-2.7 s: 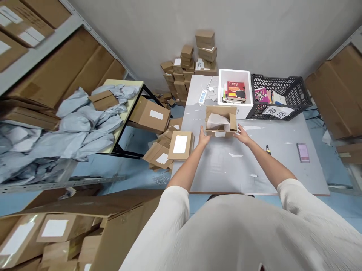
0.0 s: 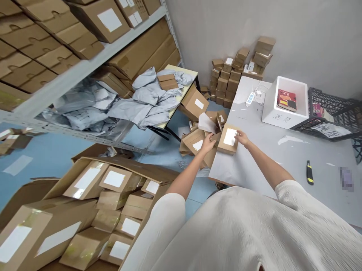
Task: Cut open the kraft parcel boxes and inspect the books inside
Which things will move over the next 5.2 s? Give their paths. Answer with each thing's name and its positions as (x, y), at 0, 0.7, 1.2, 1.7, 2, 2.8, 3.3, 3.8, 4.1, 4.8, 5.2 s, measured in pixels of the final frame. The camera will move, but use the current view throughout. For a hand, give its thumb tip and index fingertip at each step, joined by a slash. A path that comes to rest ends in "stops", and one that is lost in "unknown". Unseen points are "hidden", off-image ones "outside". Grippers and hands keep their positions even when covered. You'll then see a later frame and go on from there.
taped kraft parcel box with white labels: (229, 139) (240, 142) (266, 152) (283, 160) (278, 160) (275, 161) (278, 160) (280, 152) stops
left hand: (216, 141)/(213, 133) (234, 150)/(235, 141) (258, 160)/(257, 152) (275, 169)/(273, 160) (264, 160)/(259, 150) (267, 159)/(259, 148) (271, 152)/(262, 142) (270, 152)/(263, 142) (268, 153)/(262, 144) (268, 146)/(262, 137) (266, 148)/(259, 141)
right hand: (233, 137)/(234, 131) (244, 147)/(246, 143) (270, 158)/(270, 154) (286, 166)/(285, 162) (286, 163)/(286, 160) (285, 165)/(284, 160) (288, 156)/(288, 150) (292, 157)/(289, 153) (291, 158)/(288, 155) (298, 153)/(295, 148) (295, 154)/(290, 151)

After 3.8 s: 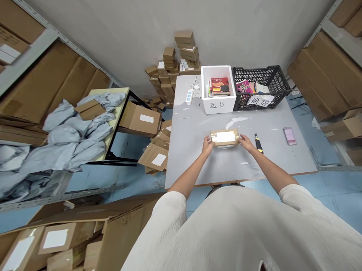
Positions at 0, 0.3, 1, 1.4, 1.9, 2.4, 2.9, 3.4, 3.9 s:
taped kraft parcel box with white labels: (225, 139) (224, 140) (224, 140) (224, 138) (224, 144) (225, 143) (228, 139) (228, 140) (217, 137)
left hand: (215, 142)/(209, 135) (215, 144)/(210, 136) (211, 138)/(206, 131) (211, 140)/(206, 135) (213, 144)/(208, 141) (215, 137)/(209, 132) (216, 142)/(213, 136) (220, 147)/(222, 138) (217, 138)/(216, 132)
right hand: (237, 139)/(238, 135) (238, 140)/(237, 137) (238, 133)/(239, 128) (238, 135)/(237, 133) (237, 140)/(236, 141) (237, 135)/(238, 132) (241, 138)/(240, 137) (240, 140)/(239, 136) (225, 136)/(223, 133)

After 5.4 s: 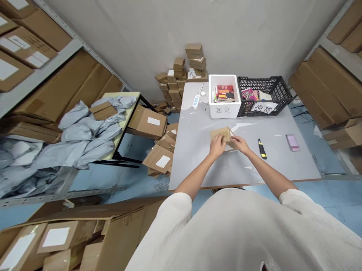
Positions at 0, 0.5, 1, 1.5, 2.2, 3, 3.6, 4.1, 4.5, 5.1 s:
taped kraft parcel box with white labels: (223, 139) (217, 142) (229, 146) (231, 146) (232, 146) (232, 145) (232, 145) (232, 145) (231, 146) (235, 146)
black and yellow utility knife: (262, 149) (262, 149) (262, 149) (261, 146) (262, 144) (235, 143) (233, 143) (234, 141) (236, 142) (246, 142)
left hand: (225, 140)/(225, 136) (206, 145)/(204, 141) (219, 149)/(216, 144) (220, 150)/(217, 146) (222, 150)/(218, 147) (225, 149)/(222, 141) (225, 150)/(222, 141) (224, 150)/(222, 141) (225, 150)/(227, 141) (224, 151)/(227, 141)
right hand: (233, 140)/(231, 137) (229, 146)/(228, 143) (242, 147)/(241, 145) (256, 148)/(257, 146) (260, 146)/(260, 144) (235, 145)/(234, 145) (234, 144)/(233, 145) (234, 143)/(235, 144) (237, 144)/(236, 145) (250, 143)/(248, 144)

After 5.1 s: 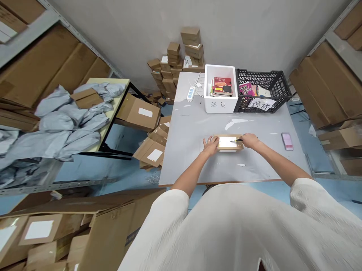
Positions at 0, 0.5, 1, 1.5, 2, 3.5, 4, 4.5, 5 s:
black and yellow utility knife: (240, 140) (250, 140) (252, 141) (253, 146) (252, 147) (248, 145) (250, 150) (251, 146) (246, 145)
left hand: (218, 148)/(221, 138) (216, 148)/(220, 138) (231, 150)/(232, 143) (230, 149)/(232, 143) (229, 150)/(232, 144) (226, 151)/(230, 145) (226, 151)/(230, 145) (227, 149)/(230, 141) (228, 142)/(230, 135)
right hand: (244, 142)/(242, 142) (253, 141)/(252, 143) (253, 144)/(252, 145) (248, 148)/(251, 149) (247, 148)/(249, 149) (246, 150)/(248, 149) (245, 152)/(247, 152) (247, 145)/(250, 147) (246, 147)/(243, 143)

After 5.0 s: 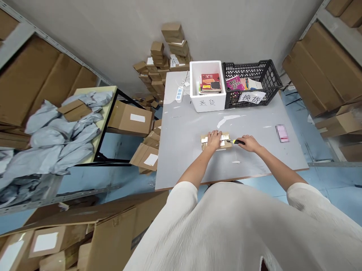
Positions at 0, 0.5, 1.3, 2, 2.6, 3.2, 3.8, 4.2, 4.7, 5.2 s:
black and yellow utility knife: (239, 142) (239, 140) (241, 139) (241, 137) (224, 136) (231, 138) (232, 143) stops
left hand: (220, 141)/(222, 134) (219, 141)/(222, 133) (218, 143)/(222, 135) (219, 143)/(222, 135) (215, 149)/(215, 143) (224, 147)/(216, 136) (218, 149)/(219, 139) (218, 149)/(220, 142) (215, 151)/(220, 144) (215, 151)/(220, 144)
right hand: (239, 144)/(236, 141) (238, 143)/(236, 139) (240, 141)/(237, 137) (242, 140)/(238, 136) (224, 139)/(222, 136) (228, 138)/(229, 137) (226, 141)/(228, 141) (232, 141)/(234, 143) (233, 143)/(232, 144) (231, 146)/(233, 146)

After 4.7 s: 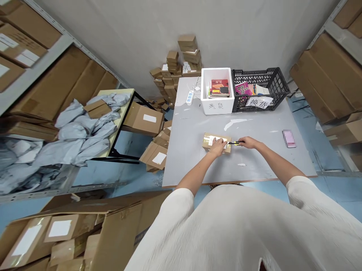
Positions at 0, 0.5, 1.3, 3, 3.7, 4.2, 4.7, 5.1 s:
black and yellow utility knife: (240, 142) (240, 144) (241, 151) (240, 152) (242, 147) (242, 147) (241, 146) (241, 143)
left hand: (222, 152)/(226, 145) (222, 152)/(226, 146) (223, 151)/(227, 146) (223, 151)/(227, 144) (224, 143)/(226, 134) (224, 143)/(227, 136) stops
right hand: (239, 145)/(239, 146) (237, 148)/(239, 148) (235, 150)/(239, 152) (233, 151)/(237, 154) (241, 148)/(239, 146) (241, 149)/(238, 145) (240, 148)/(238, 144) (242, 145)/(240, 141)

